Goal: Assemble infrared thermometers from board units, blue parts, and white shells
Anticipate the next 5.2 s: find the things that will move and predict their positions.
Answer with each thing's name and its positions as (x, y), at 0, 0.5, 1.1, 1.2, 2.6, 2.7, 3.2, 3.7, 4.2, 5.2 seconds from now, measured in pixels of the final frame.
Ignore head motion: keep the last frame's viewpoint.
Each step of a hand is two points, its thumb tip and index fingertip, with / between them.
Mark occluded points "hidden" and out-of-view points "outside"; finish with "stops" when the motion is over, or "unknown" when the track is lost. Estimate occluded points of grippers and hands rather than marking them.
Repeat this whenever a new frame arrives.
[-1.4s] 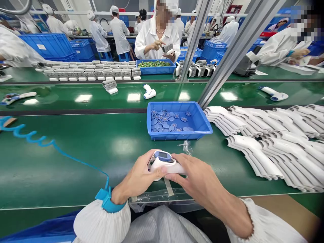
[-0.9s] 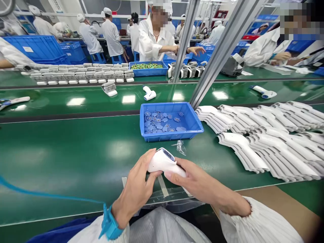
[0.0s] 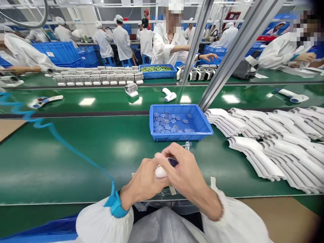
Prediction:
thermometer board unit in half shell: (170, 164) (166, 172) (148, 161) (146, 157) (154, 145) (156, 145) (159, 154) (152, 165) (148, 161) (142, 88)
white cover shell: (161, 171) (163, 174) (146, 165) (147, 160) (154, 146) (156, 146) (159, 154) (153, 162) (149, 161) (142, 88)
thermometer board unit in half shell: (47, 101) (47, 101) (47, 101) (47, 101) (47, 101) (47, 101) (47, 101) (47, 101) (47, 101) (101, 94)
small blue end cap: hidden hidden hidden hidden hidden hidden (175, 158) (173, 182) hidden hidden
left hand: (173, 174)/(169, 172) (174, 180)/(170, 175) (144, 169)/(144, 161) (140, 161)/(143, 150) (158, 147)/(157, 146) (158, 150)/(158, 149) (148, 136)/(144, 153) (118, 145)/(131, 162) (134, 131)/(139, 146) unknown
right hand: (162, 153)/(167, 161) (169, 143)/(174, 165) (169, 124)/(170, 128) (168, 128)/(169, 125) (159, 144)/(151, 140) (162, 145)/(155, 141) (167, 158)/(165, 153) (161, 161)/(164, 180) (148, 170)/(152, 171) unknown

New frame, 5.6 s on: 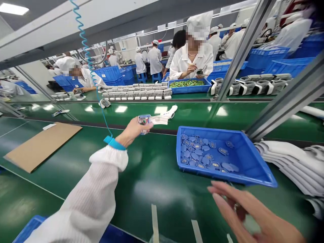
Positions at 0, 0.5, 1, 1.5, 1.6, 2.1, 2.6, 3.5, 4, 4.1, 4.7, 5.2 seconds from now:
thermometer board unit in half shell: (151, 122) outside (187, 230) outside outside outside outside (206, 223) outside outside outside outside
white cover shell: hidden outside outside outside outside outside outside (205, 222) (209, 229) (210, 231) (186, 231) (190, 228)
left hand: (155, 123)/(151, 122) (189, 208)/(187, 202) (182, 190)/(182, 189) (188, 196)/(189, 196) (187, 199)/(192, 202) (191, 210)/(194, 213) (200, 207)/(186, 193) (202, 216)/(197, 193) (189, 216)/(190, 191) (187, 214)/(187, 189) (196, 227)/(198, 217) (206, 233)/(196, 219)

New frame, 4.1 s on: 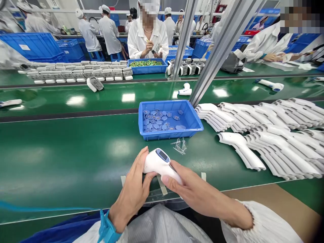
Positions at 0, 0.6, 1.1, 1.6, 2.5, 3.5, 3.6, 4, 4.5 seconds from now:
thermometer board unit in half shell: (163, 159) (152, 164) (159, 163) (130, 154) (135, 146) (155, 150) (151, 155) (145, 162) (133, 176)
white cover shell: (160, 166) (144, 171) (151, 169) (125, 159) (130, 145) (153, 151) (149, 156) (144, 162) (136, 171)
small blue end cap: hidden hidden hidden hidden (162, 121) (167, 149) (167, 153) hidden hidden
left hand: (151, 170)/(149, 151) (156, 174)/(158, 167) (163, 175)/(158, 170) (127, 161)/(124, 149) (137, 144)/(137, 147) (150, 150)/(148, 149) (139, 144)/(137, 154) (136, 144)/(133, 154) (97, 170)/(121, 167)
right hand: (163, 174)/(168, 182) (142, 147)/(151, 164) (153, 140)/(157, 160) (164, 118)/(163, 120) (161, 115)/(159, 116) (159, 149)/(155, 145) (158, 154)/(155, 150) (157, 159)/(153, 161) (147, 159)/(150, 179)

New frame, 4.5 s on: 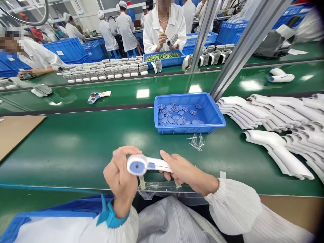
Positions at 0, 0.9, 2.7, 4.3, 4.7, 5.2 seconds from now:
thermometer board unit in half shell: (148, 165) (144, 145) (148, 93) stops
white cover shell: (151, 161) (146, 145) (148, 93) stops
thermometer board unit in half shell: (99, 97) (99, 97) (130, 92) (171, 156) (168, 145) (175, 149)
white cover shell: (274, 143) (274, 143) (274, 143) (275, 141) (176, 156) (177, 160)
left hand: (119, 155)/(138, 156) (126, 125)/(134, 138) (131, 87)/(127, 88) (172, 153)/(173, 151) (174, 154)/(176, 148) (173, 166)/(172, 146)
right hand: (161, 152)/(164, 170) (145, 157)/(156, 163) (198, 140)/(194, 138) (269, 153)/(271, 147) (191, 160)/(189, 150) (181, 166)/(182, 172)

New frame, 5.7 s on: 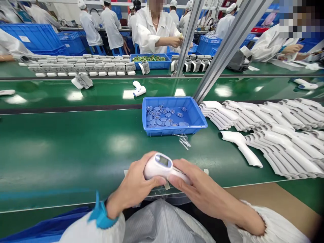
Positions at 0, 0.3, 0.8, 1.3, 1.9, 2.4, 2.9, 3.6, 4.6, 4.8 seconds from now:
thermometer board unit in half shell: (165, 163) (156, 158) hidden hidden (163, 173) (152, 161) (135, 150) (148, 152) (155, 143) (160, 141)
white cover shell: (161, 169) (150, 165) hidden hidden (158, 182) (149, 167) (134, 153) (146, 151) (155, 143) (161, 142)
left hand: (163, 171)/(159, 159) (163, 169)/(162, 165) (160, 172)/(161, 167) (165, 179)/(166, 169) (173, 184)/(166, 172) (150, 172)/(144, 169) (132, 157)/(131, 152) (155, 142)/(155, 142) (161, 144)/(161, 136) (161, 148)/(161, 143)
right hand: (172, 170)/(173, 176) (148, 140)/(157, 156) (152, 141)/(160, 163) (155, 149)/(165, 172) (166, 145)/(169, 167) (159, 129)/(161, 143) (152, 115)/(154, 110) (159, 123)/(154, 123) (164, 138)/(159, 126) (167, 142)/(163, 137)

